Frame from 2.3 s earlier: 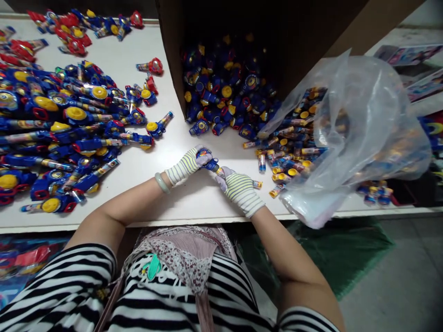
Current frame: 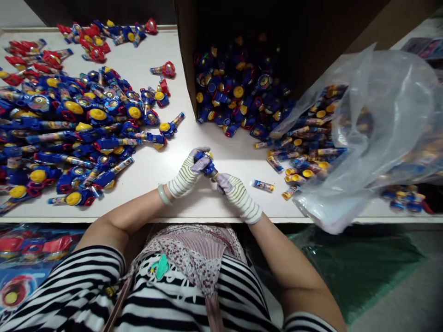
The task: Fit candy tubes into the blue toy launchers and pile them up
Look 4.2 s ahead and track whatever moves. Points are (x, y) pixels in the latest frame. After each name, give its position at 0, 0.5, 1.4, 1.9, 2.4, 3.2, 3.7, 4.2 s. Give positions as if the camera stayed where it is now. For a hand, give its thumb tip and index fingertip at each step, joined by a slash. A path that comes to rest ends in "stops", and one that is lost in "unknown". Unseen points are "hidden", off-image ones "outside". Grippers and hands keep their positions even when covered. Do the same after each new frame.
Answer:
blue toy launcher: (204, 163) (174, 143) hidden hidden hidden hidden hidden hidden
candy tube: (220, 184) (193, 166) hidden hidden hidden hidden hidden hidden
blue toy launcher: hidden hidden (229, 130) (207, 153) (207, 156) hidden hidden hidden
candy tube: (275, 163) (275, 163) (253, 167) (221, 172) (220, 174) hidden hidden hidden
blue toy launcher: hidden hidden hidden (234, 140) (234, 140) (234, 140) (237, 140) (215, 148)
candy tube: (263, 186) (263, 186) (263, 186) (263, 186) (263, 186) (263, 186) (244, 174) (237, 162)
left hand: (208, 157)/(207, 149) (176, 133)/(175, 125) (228, 131)/(228, 124) (215, 157)/(208, 143) (215, 162)/(209, 145) unknown
right hand: (214, 174)/(209, 181) (194, 173)/(191, 166) (252, 171)/(253, 164) (217, 174)/(219, 168) (214, 174)/(215, 177) (222, 184)/(224, 173) (243, 176)/(245, 173) (227, 164)/(227, 160)

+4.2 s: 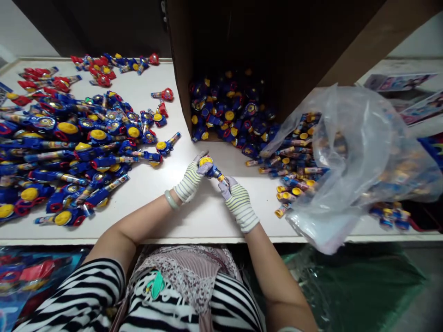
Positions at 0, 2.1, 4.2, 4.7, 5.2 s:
candy tube: hidden hidden (266, 172) (262, 176) (256, 176)
right hand: (220, 182)/(220, 177) (222, 182)/(222, 177) (267, 175)/(265, 168) (266, 178)/(262, 172) (258, 176)/(257, 171)

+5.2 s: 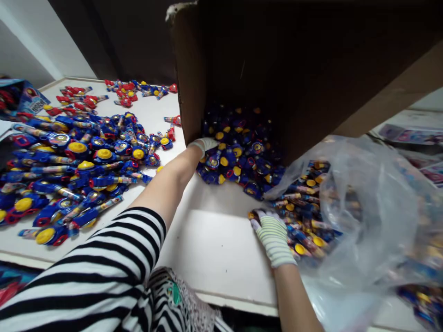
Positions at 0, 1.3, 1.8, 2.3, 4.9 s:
blue toy launcher: hidden (172, 221) (176, 236) (184, 235) hidden
candy tube: (254, 217) (234, 242) (199, 256) (202, 255) hidden
right hand: (255, 219)/(255, 212) (229, 246)/(233, 236) (188, 260)/(196, 244) (195, 250)/(193, 249) unknown

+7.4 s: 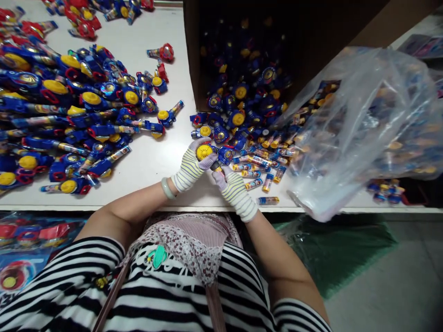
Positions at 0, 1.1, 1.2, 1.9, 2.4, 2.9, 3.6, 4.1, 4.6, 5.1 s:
blue toy launcher: hidden hidden hidden (211, 155) (204, 157) (204, 158) (168, 129) hidden hidden hidden
candy tube: hidden hidden hidden (230, 176) (220, 172) (219, 177) (191, 152) hidden hidden hidden
blue toy launcher: hidden hidden hidden hidden hidden hidden (229, 155) (229, 155) (214, 152) (208, 151)
candy tube: hidden hidden hidden hidden hidden hidden hidden (259, 163) (232, 169) (222, 168)
left hand: (217, 153)/(211, 139) (216, 156)/(208, 139) (216, 156)/(208, 141) (162, 112)/(152, 103) (209, 146)/(206, 144) (210, 149)/(207, 148) (181, 123)/(180, 123) (220, 135)/(212, 133) (219, 142)/(218, 143) (214, 144)/(209, 142)
right hand: (214, 172)/(212, 174) (211, 170)/(210, 173) (209, 170)/(208, 179) (230, 181)/(232, 172) (217, 176)/(218, 167) (213, 173)/(210, 176) (207, 169)/(202, 165) (255, 165)/(258, 159) (230, 172)/(229, 164) (218, 169)/(221, 164)

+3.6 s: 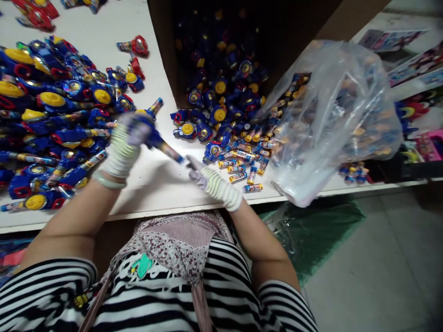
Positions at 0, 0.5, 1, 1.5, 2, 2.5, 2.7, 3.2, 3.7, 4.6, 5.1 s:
blue toy launcher: (213, 150) (213, 150) (197, 150) (190, 150) (186, 155) (169, 151) hidden hidden hidden hidden hidden
candy tube: hidden (243, 157) (217, 166) (207, 166) (199, 175) (186, 174) hidden hidden hidden hidden hidden
blue toy launcher: (186, 131) (186, 131) (186, 131) (186, 131) (186, 131) (186, 131) (186, 131) (186, 128) (180, 150) (173, 154) hidden
candy tube: hidden hidden hidden hidden hidden (223, 163) (220, 164) (214, 165) (199, 163) (189, 175) hidden
left hand: (156, 122)/(157, 122) (202, 132)/(194, 130) (200, 140)/(200, 140) (195, 142)/(191, 139) (192, 148)/(188, 142) (177, 146)/(175, 141) unknown
right hand: (190, 168)/(186, 164) (239, 159)/(242, 153) (214, 169)/(214, 160) (202, 167)/(206, 161) (191, 170)/(191, 179) (181, 167)/(175, 175) (205, 168)/(205, 157) (216, 168)/(216, 162) (196, 166)/(196, 157) (187, 163)/(182, 180) (215, 160)/(210, 151)

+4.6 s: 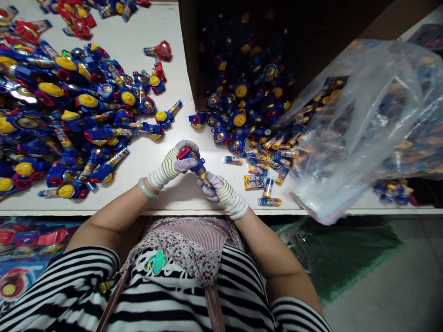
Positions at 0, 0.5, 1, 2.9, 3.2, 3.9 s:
blue toy launcher: (199, 120) (199, 120) hidden (123, 110) hidden hidden
candy tube: (233, 160) (227, 158) (225, 172) (153, 111) hidden hidden
blue toy launcher: hidden hidden hidden (221, 137) (221, 137) (199, 149)
left hand: (200, 161)/(197, 152) (69, 62)/outside unknown
right hand: (203, 169)/(196, 184) (230, 166)/(225, 156) (226, 174)/(224, 169) (217, 170)/(218, 162) (245, 159)/(243, 152) (221, 168)/(218, 161)

